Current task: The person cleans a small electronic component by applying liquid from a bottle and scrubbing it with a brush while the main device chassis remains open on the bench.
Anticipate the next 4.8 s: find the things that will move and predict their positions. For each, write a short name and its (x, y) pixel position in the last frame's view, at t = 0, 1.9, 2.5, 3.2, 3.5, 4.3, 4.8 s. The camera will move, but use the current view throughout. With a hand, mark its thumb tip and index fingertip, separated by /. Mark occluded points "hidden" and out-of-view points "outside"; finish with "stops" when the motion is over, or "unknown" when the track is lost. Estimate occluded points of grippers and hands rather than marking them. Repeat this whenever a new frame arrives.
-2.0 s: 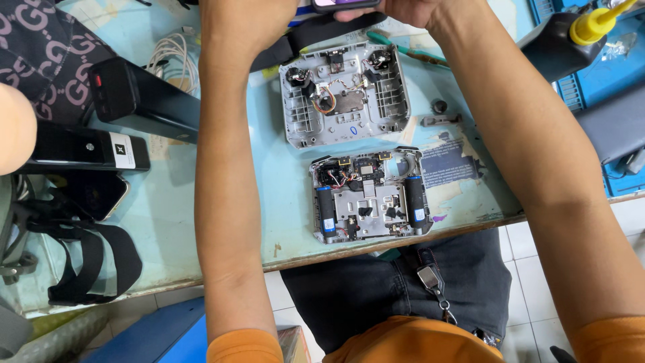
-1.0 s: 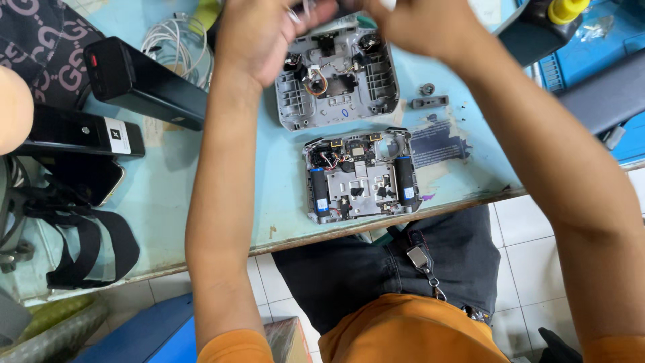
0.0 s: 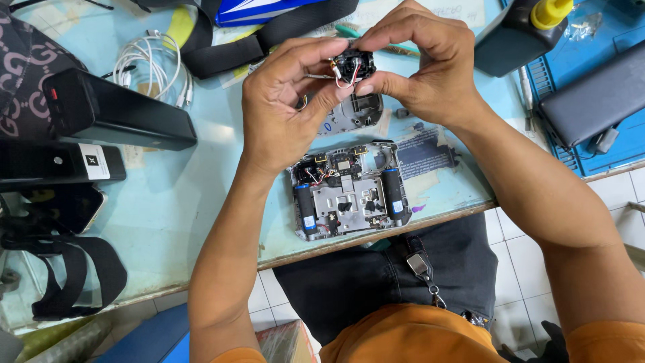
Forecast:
small black joystick module with wires: (353, 66) (350, 52) (343, 68) (336, 68) (327, 55) (340, 63) (346, 65)
left hand: (350, 86)/(343, 50) (351, 65)/(340, 47) (349, 78)/(340, 50) (344, 83)/(335, 45) (335, 77)/(322, 43) (337, 86)/(325, 55) (321, 89)/(323, 50)
right hand: (358, 91)/(370, 54) (366, 63)/(374, 36) (415, 186)/(418, 181) (413, 208)/(408, 228) (351, 58)/(352, 29) (358, 82)/(356, 40) (365, 81)/(361, 39)

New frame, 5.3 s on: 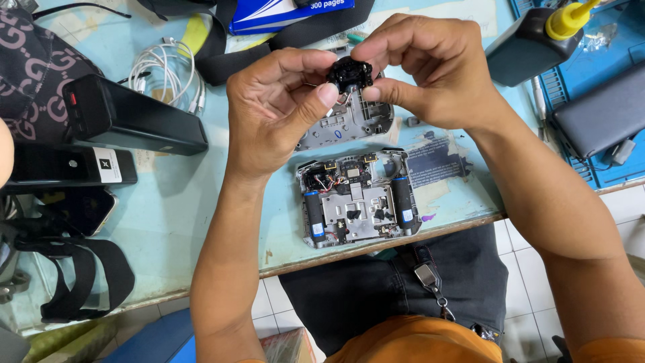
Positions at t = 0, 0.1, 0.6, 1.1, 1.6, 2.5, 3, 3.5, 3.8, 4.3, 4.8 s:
left hand: (331, 91)/(330, 68) (332, 93)/(332, 72) (338, 94)/(335, 72) (338, 93)/(335, 69) (338, 90)/(334, 70) (336, 88)/(332, 68) (338, 90)/(334, 69) (338, 91)/(333, 68) (341, 98)/(335, 67) stops
right hand: (369, 92)/(366, 59) (378, 85)/(369, 61) (378, 73)/(364, 54) (377, 72)/(360, 35) (374, 66)/(360, 29) (372, 64)/(360, 18) (375, 69)/(365, 17) (372, 72)/(363, 23) (371, 71)/(362, 44) (370, 75)/(364, 67) (370, 74)/(365, 67)

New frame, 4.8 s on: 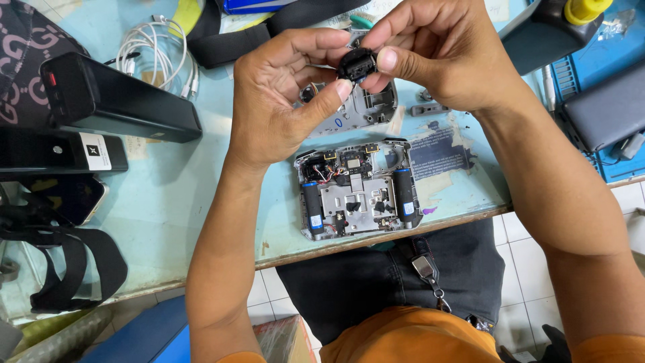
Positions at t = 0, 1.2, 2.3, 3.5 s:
small black joystick module with wires: (357, 65) (358, 49) (369, 53) (319, 64)
left hand: (348, 85)/(342, 45) (342, 72)/(340, 46) (354, 71)/(359, 39) (364, 54)/(368, 26)
right hand: (380, 55)/(374, 47) (387, 50)/(375, 33) (392, 54)/(379, 36) (341, 67)/(328, 46)

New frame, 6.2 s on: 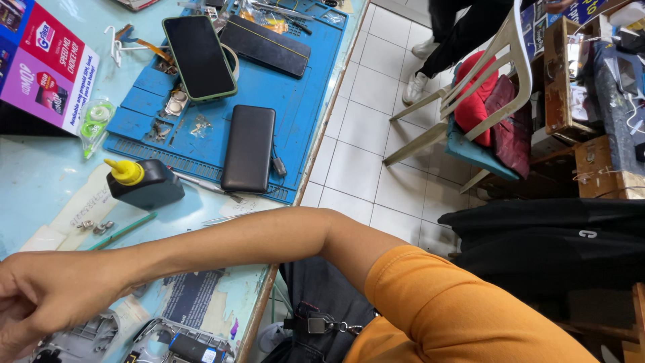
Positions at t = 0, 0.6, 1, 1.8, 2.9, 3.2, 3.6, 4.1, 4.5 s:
right hand: (7, 353)/outside outside outside outside outside outside outside outside (3, 355)/outside

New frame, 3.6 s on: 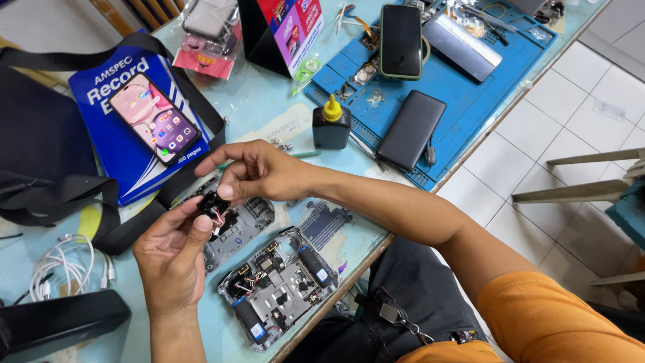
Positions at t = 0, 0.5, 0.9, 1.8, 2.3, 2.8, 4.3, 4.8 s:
small black joystick module with wires: (214, 206) (211, 206) (215, 203) (216, 204) (280, 199) (300, 209) (295, 206) (292, 206)
black bottle with yellow nozzle: (331, 125) (331, 125) (331, 125) (331, 125) (331, 117) (343, 149) (334, 157) (327, 156)
left hand: (206, 222)/(198, 200) (207, 220)/(200, 200) (210, 220)/(202, 200) (216, 216)/(210, 193) (275, 209)/(272, 191) (292, 218)/(293, 200) (289, 217)/(289, 201) (282, 212)/(286, 197)
right hand: (222, 193)/(198, 174) (220, 195)/(196, 172) (227, 195)/(204, 174) (242, 180)/(226, 159) (326, 134)/(337, 100) (347, 169)/(323, 162) (333, 177)/(314, 173) (326, 178)/(306, 173)

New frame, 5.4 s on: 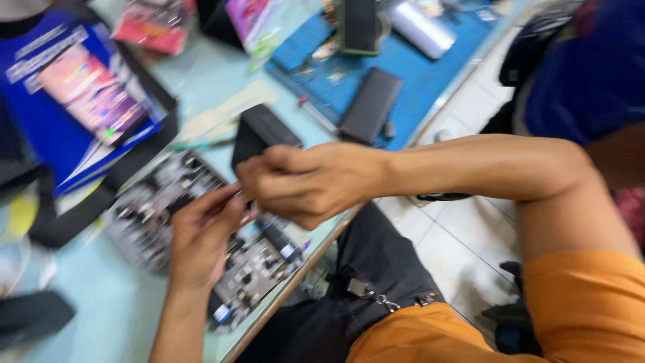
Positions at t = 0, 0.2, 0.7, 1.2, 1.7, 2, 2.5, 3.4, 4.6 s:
small black joystick module with wires: (247, 207) (244, 213) (260, 186) (258, 186) (255, 185) (249, 184) (250, 183) (190, 167) (246, 178)
black bottle with yellow nozzle: (264, 141) (263, 141) (286, 126) (274, 127) (274, 120) (277, 126) (277, 107) (269, 74) (269, 74)
green toothbrush: (205, 143) (205, 143) (205, 143) (205, 143) (205, 143) (205, 143) (205, 143) (205, 143) (277, 198)
left hand: (233, 205)/(239, 188) (230, 207)/(233, 192) (253, 198)/(252, 180) (252, 198)/(251, 178) (249, 195)/(247, 175) (237, 191)/(242, 176) (229, 187)/(242, 179) (182, 181)/(176, 162) (241, 190)/(237, 169)
right hand: (277, 185)/(271, 174) (271, 189)/(270, 165) (290, 156)/(266, 150) (279, 157)/(253, 151) (281, 152)/(253, 149) (277, 154)/(254, 152) (289, 132)/(257, 128) (298, 112)/(292, 105) (321, 201)/(323, 192)

